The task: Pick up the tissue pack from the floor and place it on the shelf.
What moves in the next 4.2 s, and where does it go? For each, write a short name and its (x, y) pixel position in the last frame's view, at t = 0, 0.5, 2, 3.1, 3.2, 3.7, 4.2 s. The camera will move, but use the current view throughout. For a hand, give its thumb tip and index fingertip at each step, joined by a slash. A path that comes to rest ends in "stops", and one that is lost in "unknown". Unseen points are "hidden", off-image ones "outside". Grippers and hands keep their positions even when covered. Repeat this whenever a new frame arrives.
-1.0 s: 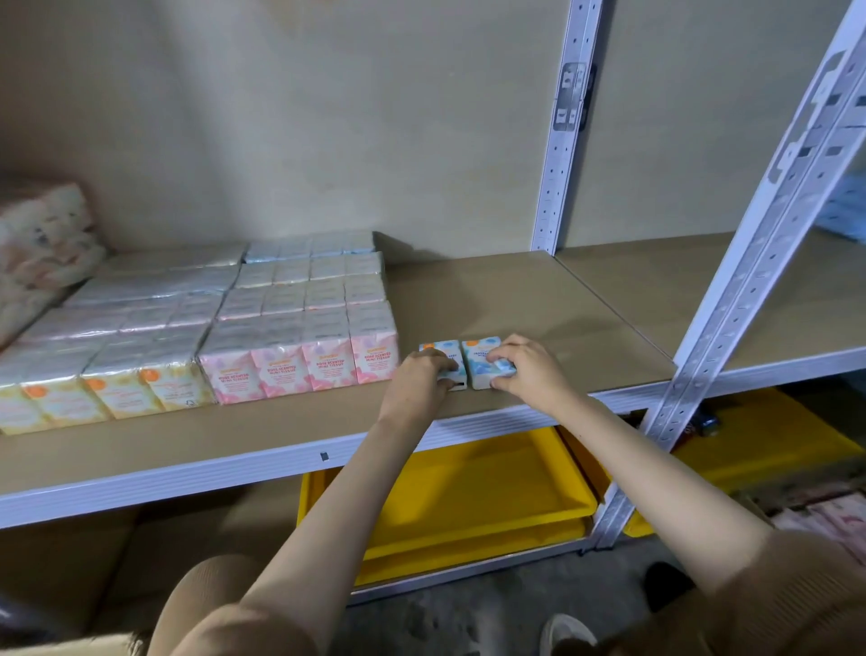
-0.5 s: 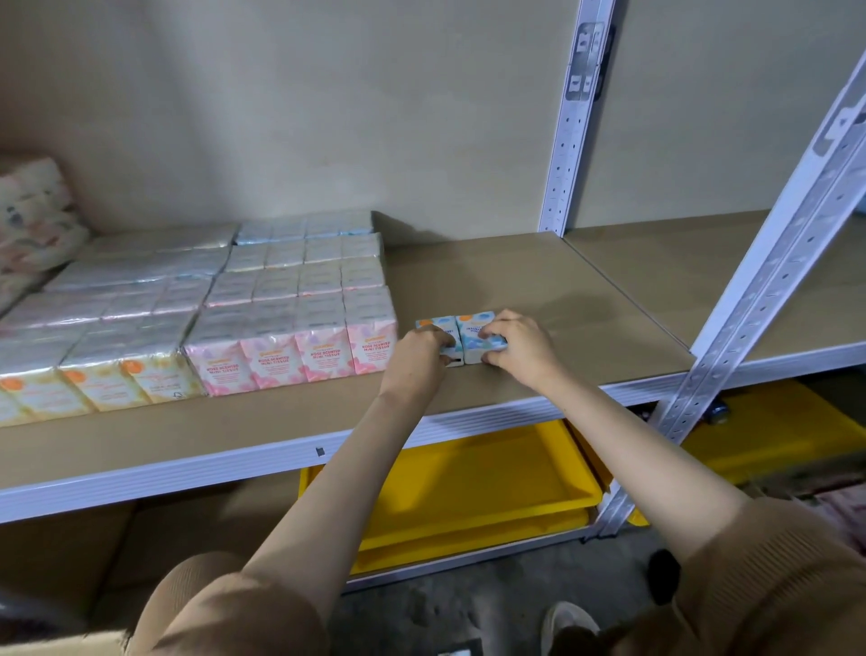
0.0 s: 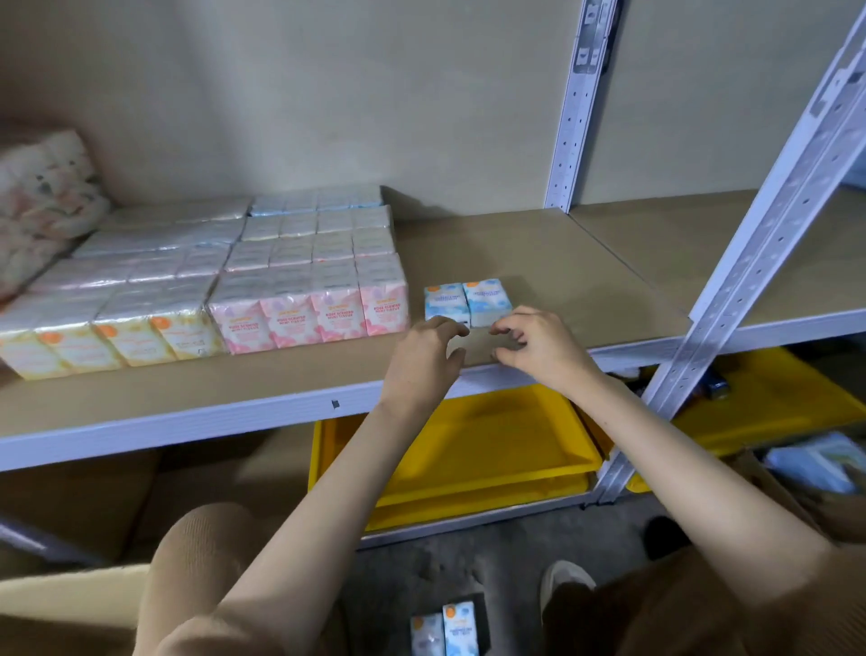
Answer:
small blue tissue pack: (428, 636) (428, 636) (428, 649) (465, 423) (465, 402) (448, 337) (456, 331)
small blue tissue pack: (460, 629) (460, 629) (463, 638) (520, 424) (524, 398) (502, 335) (502, 330)
left hand: (458, 344)/(463, 326) (445, 522)/(453, 494) (425, 652)/(413, 652) (457, 417)/(442, 413) (458, 393)/(443, 390) (447, 340)/(430, 352) (465, 363)/(462, 334)
right hand: (493, 348)/(488, 328) (468, 519)/(468, 501) (466, 649)/(472, 643) (526, 423)/(536, 406) (531, 402)/(534, 387) (508, 344)/(522, 349) (504, 353)/(496, 319)

